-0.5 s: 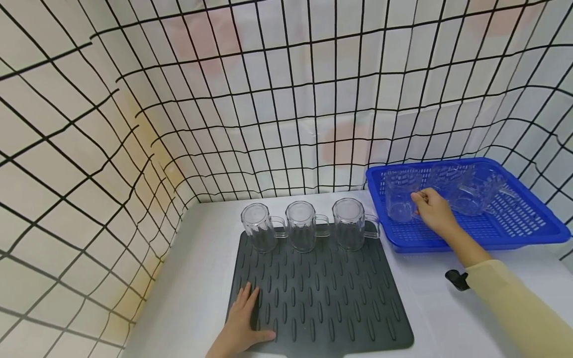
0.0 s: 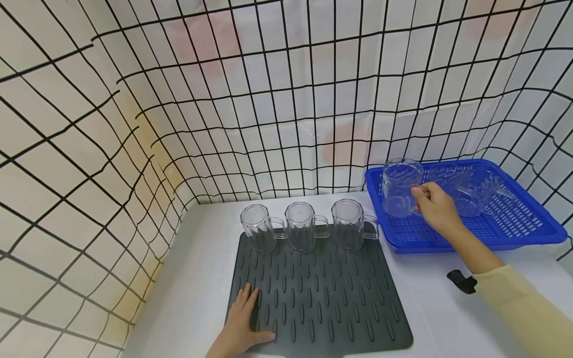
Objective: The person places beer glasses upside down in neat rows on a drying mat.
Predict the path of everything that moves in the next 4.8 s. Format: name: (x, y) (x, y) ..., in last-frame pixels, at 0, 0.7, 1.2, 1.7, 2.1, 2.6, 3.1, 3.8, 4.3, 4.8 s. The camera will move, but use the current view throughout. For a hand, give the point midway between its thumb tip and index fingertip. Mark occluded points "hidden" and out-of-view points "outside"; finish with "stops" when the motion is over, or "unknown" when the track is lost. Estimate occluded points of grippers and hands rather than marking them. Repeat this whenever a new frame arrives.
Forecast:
clear glass beer mug: (401, 188) (396, 185) (382, 190) (359, 207) (343, 223) (322, 250) (306, 266) (300, 279) (305, 277) (306, 276)
right hand: (418, 191) (416, 189) (405, 196) (384, 212) (368, 228) (351, 252) (335, 267) (327, 278) (332, 276) (332, 278)

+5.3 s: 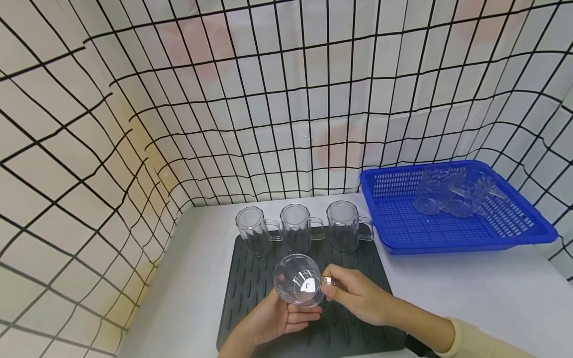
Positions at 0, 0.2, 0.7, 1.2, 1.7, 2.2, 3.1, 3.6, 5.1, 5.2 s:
clear glass beer mug: (299, 281) (298, 287) (299, 299) (301, 310) (301, 315) (308, 312) (310, 309) (310, 304) (272, 287) (268, 283)
left hand: (303, 284) (304, 280) (299, 275) (303, 279) (308, 285) (306, 283) (306, 276) (311, 281) (271, 275) (266, 272)
right hand: (326, 287) (327, 294) (328, 307) (331, 323) (330, 328) (332, 297) (333, 271) (331, 278) (294, 277) (289, 275)

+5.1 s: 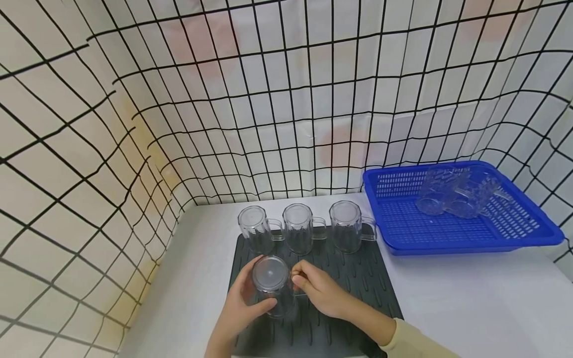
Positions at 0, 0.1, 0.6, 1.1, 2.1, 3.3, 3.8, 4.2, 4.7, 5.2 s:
clear glass beer mug: (274, 286) (270, 283) (254, 269) (250, 265) stops
left hand: (273, 275) (269, 272) (253, 259) (251, 254) (251, 255) (252, 290) (256, 300) (258, 306) stops
right hand: (296, 277) (291, 275) (273, 263) (268, 258) (269, 258) (324, 257) (361, 241) (408, 211) (455, 187) (469, 188)

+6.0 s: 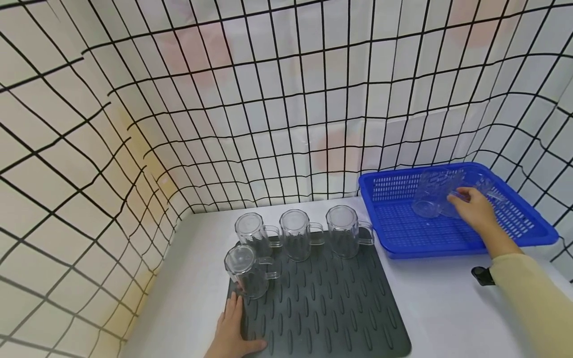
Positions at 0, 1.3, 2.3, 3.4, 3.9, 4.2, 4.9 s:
clear glass beer mug: (430, 195) (431, 200) (407, 192) (354, 225) (327, 241) (317, 248) (308, 259)
right hand: (458, 191) (443, 198) (424, 191) (380, 227) (353, 240) (343, 248) (331, 258)

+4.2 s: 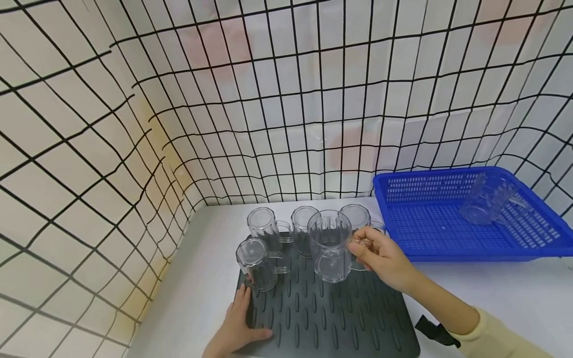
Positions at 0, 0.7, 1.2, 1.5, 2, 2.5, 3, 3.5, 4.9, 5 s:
clear glass beer mug: (330, 246) (320, 256) (317, 259) (319, 264) (316, 269) (316, 289) (318, 301) (319, 310) (316, 304) (316, 302)
left hand: (264, 307) (265, 313) (299, 299) (311, 284) (312, 278) (311, 273) (316, 275) (325, 282) (317, 277) (317, 278)
right hand: (356, 247) (343, 257) (341, 259) (343, 263) (344, 275) (345, 297) (348, 316) (351, 326) (353, 267) (353, 268)

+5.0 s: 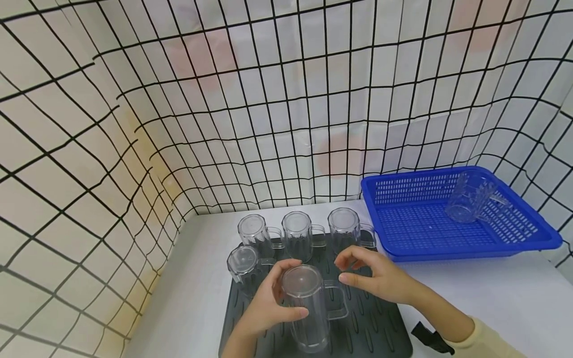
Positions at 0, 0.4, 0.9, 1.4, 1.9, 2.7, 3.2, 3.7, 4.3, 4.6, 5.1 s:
clear glass beer mug: (307, 306) (306, 296) (303, 291) (301, 281) (298, 275) stops
left hand: (308, 282) (307, 279) (305, 276) (304, 268) (297, 259) (293, 255) (287, 261) (282, 288) (284, 316) (285, 323) (285, 324)
right hand: (342, 270) (337, 272) (329, 281) (323, 274) (320, 268) (319, 261) (326, 255) (347, 244) (410, 214) (455, 195) (513, 192)

